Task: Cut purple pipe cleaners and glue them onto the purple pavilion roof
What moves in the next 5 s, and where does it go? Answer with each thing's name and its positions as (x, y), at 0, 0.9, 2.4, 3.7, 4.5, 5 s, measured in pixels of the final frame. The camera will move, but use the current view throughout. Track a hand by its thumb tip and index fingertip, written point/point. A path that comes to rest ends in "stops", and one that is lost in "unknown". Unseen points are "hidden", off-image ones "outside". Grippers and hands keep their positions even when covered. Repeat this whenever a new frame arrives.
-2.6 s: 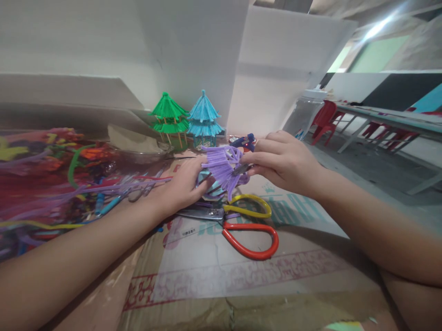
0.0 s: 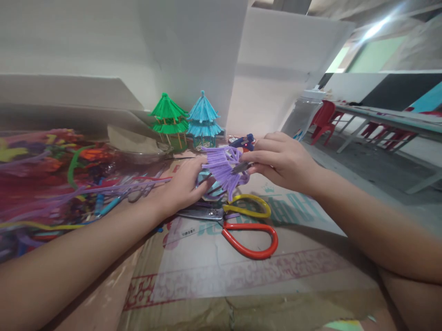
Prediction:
purple pipe cleaner pavilion: (222, 171) (221, 172) (222, 172) (214, 161) stops
small metal snips: (242, 167) (241, 167) (241, 168) (255, 169) (255, 173) hidden
left hand: (215, 178)/(219, 163) (214, 178)/(218, 163) (214, 179)/(220, 163) (204, 174)/(205, 160) (144, 165)/(151, 168) (240, 181)/(250, 174)
right hand: (246, 169)/(240, 162) (245, 168)/(239, 161) (247, 168)/(238, 162) (260, 172)/(255, 162) (263, 165)/(264, 172) (244, 182)/(246, 199)

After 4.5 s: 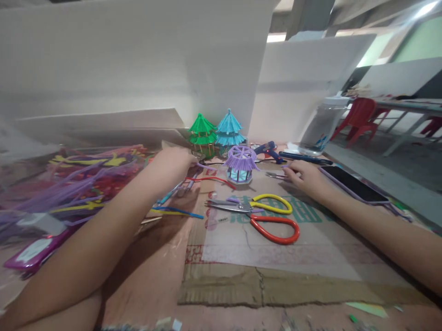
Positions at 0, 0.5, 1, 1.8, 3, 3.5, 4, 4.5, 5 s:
red and yellow scissors: (255, 212) (255, 212) (255, 212) (253, 209) (270, 190) (275, 188) stops
long purple pipe cleaner: hidden (218, 146) (266, 174) stops
short purple pipe cleaner piece: (233, 200) hidden hidden hidden (238, 198) (249, 206) (256, 189) (280, 207) (273, 185)
clear plastic ruler: hidden hidden hidden hidden hidden hidden hidden (245, 200) (258, 206)
left hand: (192, 168)/(194, 170) (265, 178)/(273, 174) (234, 199)/(233, 200) (234, 198)/(237, 201) (231, 200)/(234, 199) (246, 205)/(248, 205) (219, 224)/(219, 209) (234, 203)/(227, 204) (250, 202)/(253, 196)
right hand: (285, 169)/(286, 176) (269, 180)/(270, 194) unknown

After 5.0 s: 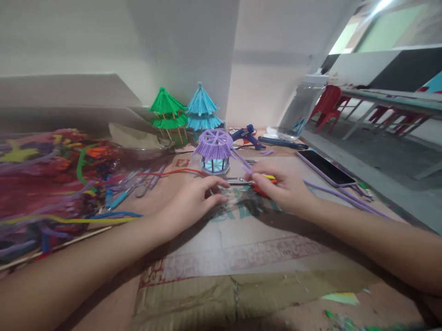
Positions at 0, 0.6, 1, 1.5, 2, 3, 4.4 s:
short purple pipe cleaner piece: (249, 176) (232, 193) (233, 193) (221, 177) (228, 186) (227, 196) (228, 193)
clear plastic ruler: (233, 201) (228, 215) (228, 215) (228, 198) (233, 191) (232, 183) (232, 185)
left hand: (224, 197)/(228, 189) (230, 196)/(235, 197) (229, 195)/(232, 198) (224, 183)/(222, 191) (228, 191)/(230, 191) (229, 191)/(228, 196) (231, 193)/(229, 195)
right hand: (252, 174)/(248, 183) (239, 195)/(239, 199) (237, 196)/(238, 202) (234, 187)/(231, 177) (237, 183)/(233, 180) (236, 186)/(235, 183) (235, 185)/(235, 184)

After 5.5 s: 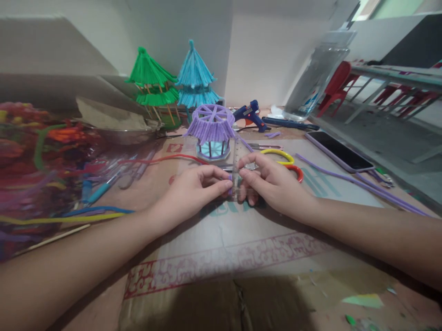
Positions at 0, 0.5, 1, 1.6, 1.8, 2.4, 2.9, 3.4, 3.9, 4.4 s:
long purple pipe cleaner: (247, 145) (247, 145) (247, 145) (247, 145) (247, 145) (247, 145) (247, 145) (249, 143) (263, 87) (277, 30)
short purple pipe cleaner piece: (230, 183) (230, 184) (231, 183) (231, 183) (231, 183) (213, 167) (235, 172) hidden hidden hidden
clear plastic ruler: (235, 171) (235, 172) (236, 172) (236, 171) (236, 171) (238, 199) (259, 220) stops
left hand: (235, 184)/(231, 184) (234, 184)/(232, 185) (234, 184)/(231, 186) (234, 184)/(231, 185) (233, 184)/(230, 185) (213, 161)/(214, 158) (231, 185)/(230, 178) (225, 180)/(229, 173) (227, 180)/(232, 175) (236, 187)/(239, 188)
right hand: (238, 171)/(237, 171) (238, 172)/(235, 172) (238, 173)/(236, 172) (238, 173)/(237, 172) (238, 173)/(236, 172) (243, 174)/(237, 176) (245, 161)/(241, 168) (250, 150)/(257, 150) (266, 100)/(263, 110) (240, 151)/(247, 156)

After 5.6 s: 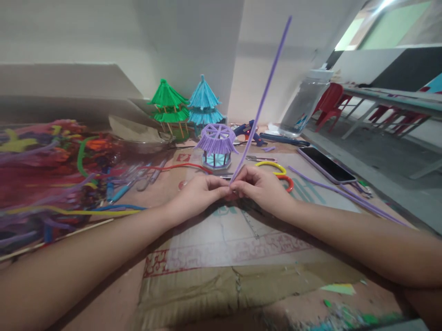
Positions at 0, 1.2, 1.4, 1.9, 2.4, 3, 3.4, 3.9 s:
long purple pipe cleaner: (262, 101) (289, 110) (313, 126) (253, 148) (257, 152) (270, 146) (259, 149) (265, 147)
right hand: (229, 184)/(236, 187) (230, 181)/(227, 182) (228, 185)/(227, 188) (230, 177)/(235, 183) stops

